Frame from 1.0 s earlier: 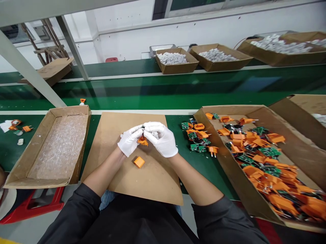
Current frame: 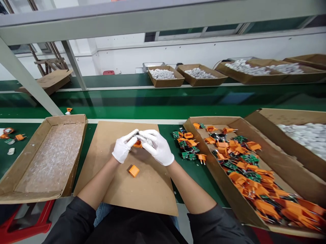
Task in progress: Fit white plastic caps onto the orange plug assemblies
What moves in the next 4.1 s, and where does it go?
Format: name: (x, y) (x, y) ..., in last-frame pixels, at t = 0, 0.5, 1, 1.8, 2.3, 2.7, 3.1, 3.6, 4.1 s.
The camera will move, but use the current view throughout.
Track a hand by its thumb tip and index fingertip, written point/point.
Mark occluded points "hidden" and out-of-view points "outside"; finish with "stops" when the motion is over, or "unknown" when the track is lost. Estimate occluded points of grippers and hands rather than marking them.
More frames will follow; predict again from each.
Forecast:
orange plug assembly with circuit board: (138, 143) (137, 143) (141, 148) (135, 154) (135, 156) (140, 154) (142, 154) (142, 156) (140, 157)
left hand: (137, 138)/(136, 131) (136, 136)/(135, 127) (138, 137)/(139, 130) (139, 142)/(145, 146) (138, 145)/(139, 149) (144, 146)/(140, 146) (144, 149)/(140, 145) (145, 151)/(141, 140) (145, 153)/(140, 146)
right hand: (141, 141)/(137, 136) (137, 140)/(136, 131) (140, 142)/(140, 135) (139, 144)/(138, 137) (142, 146)/(137, 142) (143, 144)/(137, 142) (142, 144)/(142, 145) (144, 141)/(141, 139) (142, 144)/(137, 142)

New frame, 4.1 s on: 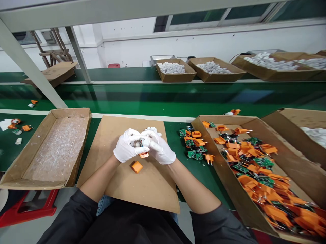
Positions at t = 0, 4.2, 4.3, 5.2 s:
orange plug assembly with circuit board: (144, 153) (132, 134) stops
right hand: (148, 140)/(142, 138) (141, 141)/(138, 137) stops

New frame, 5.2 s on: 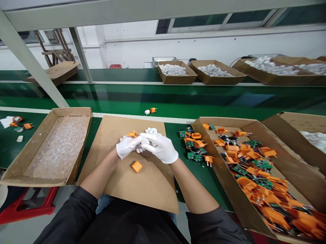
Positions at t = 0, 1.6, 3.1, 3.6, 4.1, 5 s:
left hand: (146, 138)/(141, 148) (143, 139)/(146, 137) (148, 140)/(141, 148) unknown
right hand: (140, 143)/(137, 137) (151, 140)/(148, 128) (139, 145)/(136, 137) (138, 146)/(137, 135) (143, 139)/(145, 133) (140, 142)/(137, 134)

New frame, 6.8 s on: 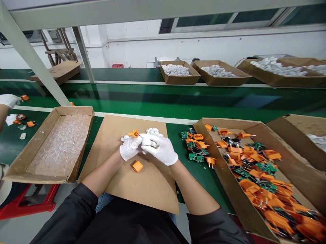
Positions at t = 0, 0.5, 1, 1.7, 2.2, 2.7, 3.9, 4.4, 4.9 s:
orange plug assembly with circuit board: (134, 134) (132, 140) (133, 141) (129, 139) (126, 134) (150, 107) (101, 106) stops
white plastic cap: (145, 141) (144, 133) (144, 133) (141, 134) (136, 138) (153, 112) (104, 110) stops
right hand: (142, 144)/(139, 137) (147, 138)/(146, 130) (146, 138)/(140, 130) (143, 140)/(143, 128) (142, 136)/(139, 128) (151, 109)/(152, 107) (136, 145)/(136, 142) (145, 140)/(144, 137) (151, 133)/(149, 133)

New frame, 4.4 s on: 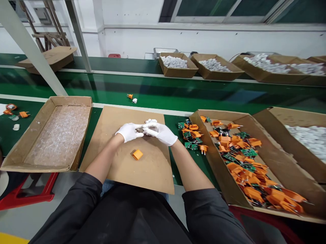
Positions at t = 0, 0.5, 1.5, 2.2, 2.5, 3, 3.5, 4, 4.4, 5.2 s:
orange plug assembly with circuit board: hidden hidden hidden hidden hidden hidden hidden hidden (189, 129) (145, 129)
left hand: (143, 135)/(144, 129) (140, 131)/(143, 129) (141, 131)/(143, 131) (139, 130)/(143, 128) (139, 130)/(142, 127) (151, 128)/(152, 135) (151, 132)/(146, 139) (150, 126)/(148, 128) (150, 128)/(150, 130) (141, 119)/(143, 120)
right hand: (146, 130)/(144, 127) (150, 125)/(148, 125) (157, 121)/(157, 121) (159, 122)/(158, 122) (163, 126)/(158, 126) (151, 128)/(148, 114) (146, 132)/(142, 119) (162, 122)/(156, 116) (189, 133)/(187, 124) (159, 116)/(157, 110)

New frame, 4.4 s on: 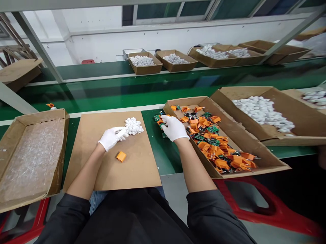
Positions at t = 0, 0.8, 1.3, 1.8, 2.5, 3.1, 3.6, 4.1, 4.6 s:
orange plug assembly with circuit board: (163, 121) (123, 131) (120, 133) (125, 134) (124, 132) (123, 130) (124, 134) (123, 136) (123, 143)
left hand: (126, 129)/(129, 131) (117, 122)/(121, 122) (116, 122)/(121, 125) (122, 125)/(126, 122) (123, 128)/(120, 121) (121, 126)/(122, 119) (123, 127)/(124, 118) (121, 126)/(123, 122) (123, 133)/(130, 135)
right hand: (164, 125)/(161, 117) (130, 117)/(130, 110) (122, 129)/(119, 127) (124, 128)/(126, 126) (126, 127)/(125, 123) (124, 128)/(125, 122) (121, 131)/(125, 126) (125, 129)/(126, 126) (125, 134)/(124, 126)

